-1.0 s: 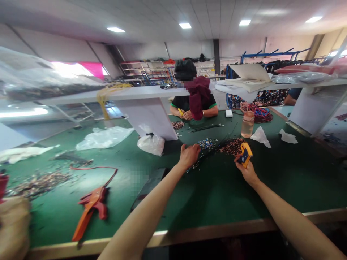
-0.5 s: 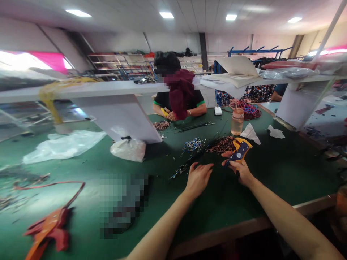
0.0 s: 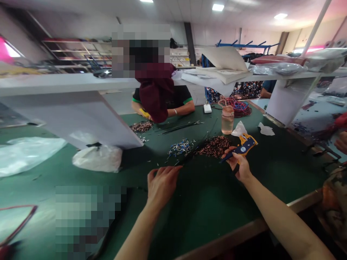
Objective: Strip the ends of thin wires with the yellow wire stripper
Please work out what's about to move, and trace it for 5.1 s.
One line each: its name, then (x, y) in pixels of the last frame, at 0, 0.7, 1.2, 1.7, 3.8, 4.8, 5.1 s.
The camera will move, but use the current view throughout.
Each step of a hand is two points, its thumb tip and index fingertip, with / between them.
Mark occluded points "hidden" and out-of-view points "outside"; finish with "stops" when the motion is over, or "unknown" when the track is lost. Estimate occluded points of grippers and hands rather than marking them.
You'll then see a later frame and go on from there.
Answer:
yellow and dark blue wire stripper: (245, 147) (228, 158) (235, 153) (230, 155) (218, 162) (203, 165) (194, 164)
thin black wire: (181, 166) (203, 172) (191, 170) (191, 171) hidden (219, 166) (215, 171)
left hand: (176, 170)/(182, 167) (199, 172)/(206, 170) (186, 168)/(193, 170) (191, 171)/(194, 175) (204, 178)/(200, 164) (208, 187)/(209, 169) (203, 187)/(208, 171)
right hand: (231, 154)/(231, 148) (217, 171)/(212, 166) (222, 163)/(220, 159) (219, 165)/(215, 156) (206, 172)/(204, 169) (218, 168)/(215, 160) (213, 171)/(216, 176)

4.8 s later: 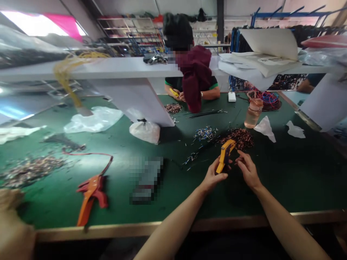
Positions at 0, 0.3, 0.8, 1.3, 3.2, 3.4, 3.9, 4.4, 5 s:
yellow and dark blue wire stripper: (225, 156) (218, 153) (225, 155) (215, 153) (217, 158) (220, 152) (213, 155) (222, 162) (224, 165)
thin black wire: (239, 159) (234, 163) (246, 154) (244, 158) (246, 161) (252, 158) (242, 160) (244, 158) (244, 158)
left hand: (228, 176)/(229, 160) (225, 176)/(229, 162) (223, 176)/(229, 162) (220, 171)/(226, 159) (222, 170)/(224, 163) (226, 167)/(227, 158) (216, 168)/(225, 161) (223, 179)/(231, 170) (226, 182)/(231, 177)
right hand: (237, 160)/(235, 153) (233, 163)/(234, 167) (243, 154)/(241, 158) (246, 156)/(240, 162) (234, 159)/(233, 162) (244, 155)/(240, 158) (238, 161)/(236, 163) (244, 157)/(241, 161) (242, 158)/(239, 162)

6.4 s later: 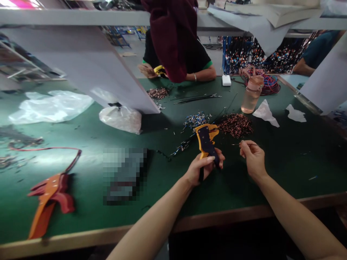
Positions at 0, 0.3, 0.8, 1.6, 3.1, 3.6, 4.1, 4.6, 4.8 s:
yellow and dark blue wire stripper: (207, 142) (210, 143) (210, 141) (219, 149) (220, 153) (222, 155) (212, 146) (218, 150) (220, 151)
thin black wire: (245, 144) (245, 148) (244, 151) (244, 156) (244, 144) (245, 145) (246, 142) (249, 151) (247, 152)
left hand: (215, 159)/(221, 154) (217, 163)/(224, 152) (217, 160)/(224, 149) (226, 170)/(228, 159) (222, 174)/(229, 166) (227, 175)/(227, 172) (218, 166)/(224, 162) (225, 172)/(228, 159) (227, 173)/(229, 161)
right hand: (241, 141)/(240, 147) (236, 147)/(235, 153) (235, 149)/(232, 152) (232, 153)/(230, 157) (240, 144)/(239, 149) (241, 145)/(237, 151) (241, 142)/(240, 147) (237, 148)/(236, 153) (235, 150)/(234, 155)

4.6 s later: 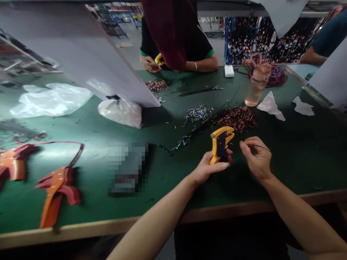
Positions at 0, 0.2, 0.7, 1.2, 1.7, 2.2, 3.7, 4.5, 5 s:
thin black wire: (254, 146) (252, 147) (250, 150) (249, 151) (249, 151) (249, 151) (253, 149) (250, 150) (250, 152)
left hand: (229, 167)/(232, 154) (231, 168)/(233, 155) (232, 169)/(233, 158) (233, 168)/(229, 162) (233, 168)/(231, 160) (234, 164)/(227, 163) (221, 167)/(232, 153) (225, 174)/(235, 158) (230, 173)/(234, 161)
right hand: (241, 142)/(240, 148) (239, 144)/(238, 150) (236, 147)/(235, 153) (236, 148)/(234, 154) (236, 148)/(234, 154) (235, 148)/(234, 155) (239, 146)/(239, 152) (237, 146)/(237, 155) (235, 148)/(235, 156)

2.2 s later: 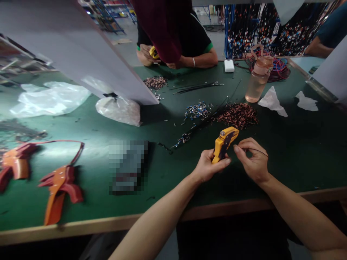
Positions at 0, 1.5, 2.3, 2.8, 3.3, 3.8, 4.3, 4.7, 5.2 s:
yellow and dark blue wire stripper: (224, 144) (220, 141) (222, 145) (224, 146) (223, 146) (216, 141) (225, 148) (224, 151) (227, 154)
thin black wire: (249, 149) (253, 147) (251, 147) (250, 149) (249, 150) (252, 145) (253, 137) stops
left hand: (234, 162)/(227, 160) (221, 165)/(232, 151) (225, 173)/(235, 156) (230, 171)/(234, 158) (232, 168)/(233, 159) (227, 162)/(230, 155) (225, 177)/(236, 162) (228, 178)/(236, 166) (234, 179)/(231, 176)
right hand: (235, 145)/(234, 153) (239, 143)/(239, 150) (237, 144)/(237, 152) (235, 145)/(235, 154) (234, 146)/(235, 154) (239, 142)/(239, 151) (246, 136)/(244, 143) (244, 138)/(241, 146) (245, 140)/(243, 148)

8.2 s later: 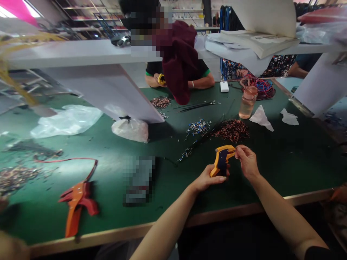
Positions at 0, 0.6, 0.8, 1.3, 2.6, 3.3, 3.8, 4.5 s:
yellow and dark blue wire stripper: (223, 160) (221, 159) (219, 157) (208, 151) (211, 148) stops
thin black wire: (241, 148) (240, 149) (239, 149) (238, 151) (235, 153) (230, 157) (229, 157) (231, 155)
left hand: (225, 180)/(229, 169) (228, 176)/(226, 172) (227, 172)/(223, 173) (217, 168)/(221, 159) (217, 167)/(223, 154) (215, 163)/(220, 152) (215, 164)/(221, 155) (216, 166)/(222, 155)
right hand: (236, 147)/(236, 151) (234, 148)/(236, 158) (234, 148)/(234, 156) (233, 150)/(233, 156) (228, 156)/(230, 156) (222, 158)/(221, 158) (223, 158)/(221, 159) (224, 156)/(224, 157)

